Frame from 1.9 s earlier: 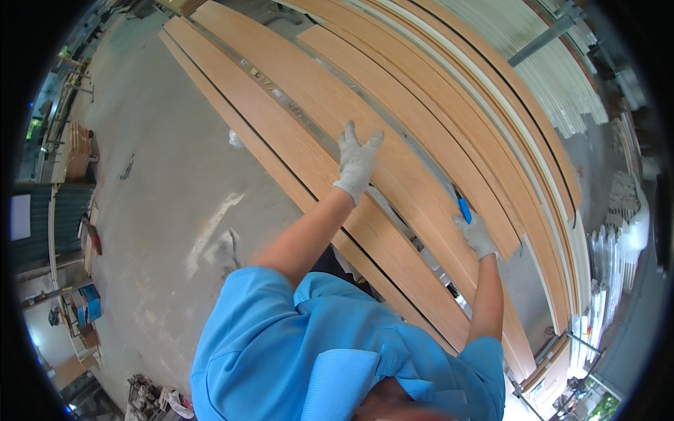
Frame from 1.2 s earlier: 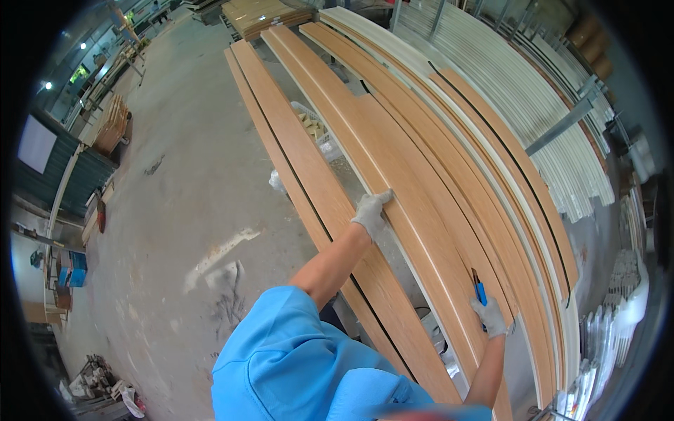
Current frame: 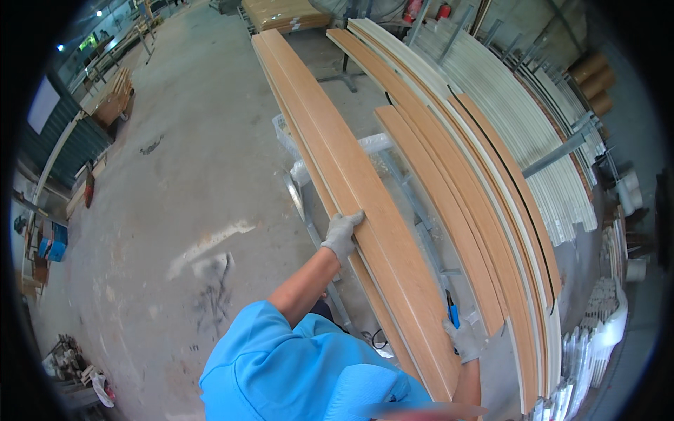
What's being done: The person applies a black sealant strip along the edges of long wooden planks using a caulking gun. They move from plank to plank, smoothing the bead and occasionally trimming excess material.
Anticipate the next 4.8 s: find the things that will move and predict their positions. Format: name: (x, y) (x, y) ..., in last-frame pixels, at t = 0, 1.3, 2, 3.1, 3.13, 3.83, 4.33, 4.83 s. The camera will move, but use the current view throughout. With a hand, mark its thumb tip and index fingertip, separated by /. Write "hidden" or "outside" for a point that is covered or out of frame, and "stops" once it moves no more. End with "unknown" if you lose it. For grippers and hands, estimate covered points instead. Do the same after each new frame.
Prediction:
long wooden plank: (379, 223) (275, 51) stops
blue and black hand tool: (453, 313) (466, 339) (392, 387) (368, 332) (369, 329) (347, 175) (416, 155) (353, 141)
black rubber sealing strip: hidden (452, 323) (453, 335) (404, 351) (395, 342) (287, 137) (289, 92) (273, 71)
left hand: (362, 210)/(356, 211) (429, 263)/(430, 254) (446, 321)/(446, 319) (384, 319)/(386, 320) (373, 314)/(377, 313) (264, 137)/(277, 139) (226, 86)/(231, 90) (247, 47)/(252, 46)
right hand: (444, 322)/(448, 324) (456, 338)/(457, 336) (378, 398)/(380, 387) (351, 346)/(367, 332) (347, 340)/(363, 328) (336, 176)/(346, 164) (401, 158)/(409, 156) (338, 148)/(349, 146)

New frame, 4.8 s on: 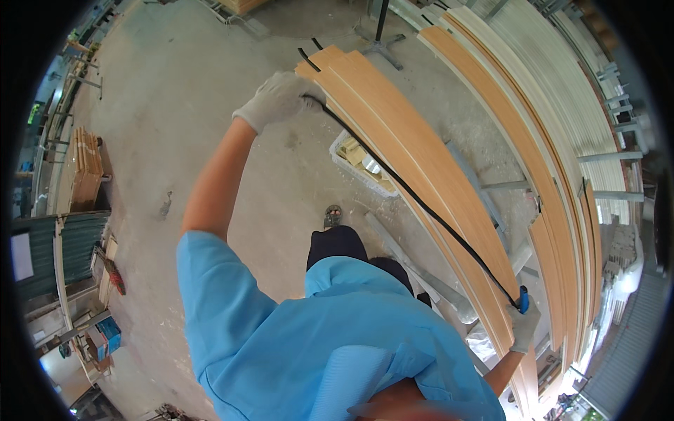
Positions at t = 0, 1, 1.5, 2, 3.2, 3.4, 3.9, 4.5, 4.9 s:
blue and black hand tool: (523, 300) (362, 80) (354, 78) (354, 77) (417, 162) (432, 175) (361, 110) (363, 102) (331, 78)
black rubber sealing strip: (442, 223) (368, 113) (363, 111) (361, 111) (382, 122) (382, 124) (341, 83) (336, 79) (310, 55)
left hand: (315, 106)/(320, 99) (331, 72)/(331, 70) (330, 72)/(333, 70) (332, 71)/(336, 68) (326, 69)/(329, 66) (316, 62)/(316, 52) (339, 88)/(332, 80) (337, 86)/(332, 80) (330, 86)/(329, 82)
right hand: (510, 306)/(519, 305) (349, 95)/(363, 64) (350, 89)/(357, 66) (351, 85)/(356, 64) (415, 168)/(423, 131) (428, 176)/(440, 143) (358, 115)/(365, 98) (365, 112)/(367, 97) (335, 90)/(340, 78)

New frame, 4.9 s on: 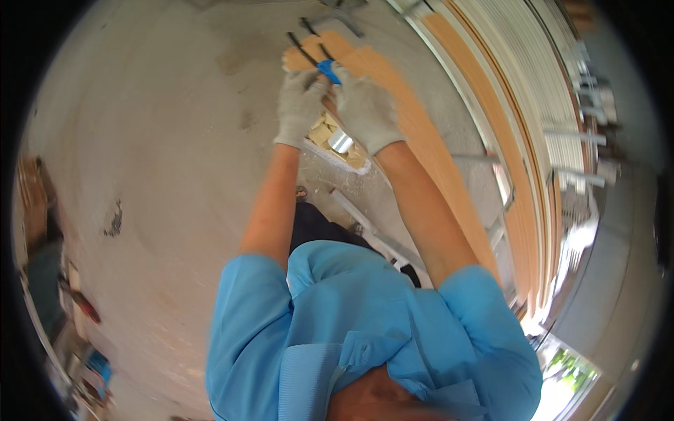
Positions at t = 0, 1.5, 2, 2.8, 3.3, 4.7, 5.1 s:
blue and black hand tool: (330, 73) (455, 278) (454, 281) (451, 278) (454, 278) (447, 263) (485, 307)
black rubber sealing strip: (325, 53) (454, 253) (451, 251) (457, 261) (438, 247) (470, 285) (479, 300)
left hand: (324, 80)/(319, 72) (397, 170)/(427, 141) (402, 175)/(426, 171) (439, 230)/(451, 230) (401, 180)/(426, 176) (441, 237)/(454, 237) (443, 235)/(451, 231)
right hand: (336, 90)/(339, 73) (460, 283)/(465, 276) (457, 284)/(463, 278) (455, 281)/(463, 275) (455, 280)/(463, 275) (449, 272)/(453, 268) (482, 316)/(490, 305)

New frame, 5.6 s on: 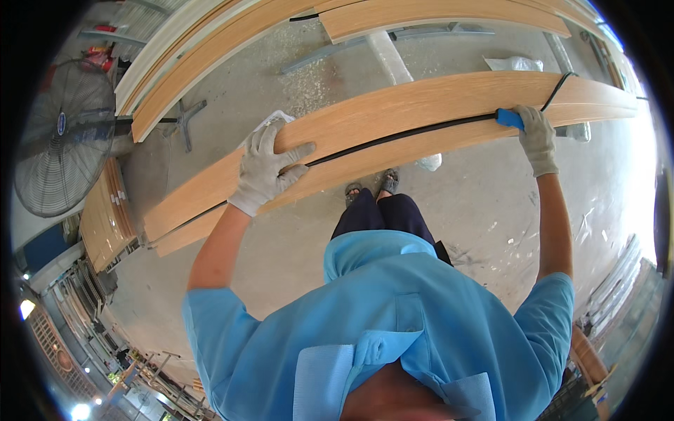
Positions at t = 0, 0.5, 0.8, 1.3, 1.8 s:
black rubber sealing strip: (442, 125) (450, 126) (463, 124) (482, 121) (433, 126)
left hand: (302, 168)/(310, 145) (328, 161)/(338, 138) (367, 149)/(382, 129) (463, 122)/(475, 108) (262, 187)/(260, 161)
right hand: (522, 120)/(518, 107) (514, 124)/(512, 111) (509, 125)/(508, 113) (515, 127)/(512, 111) (517, 121)/(519, 107)

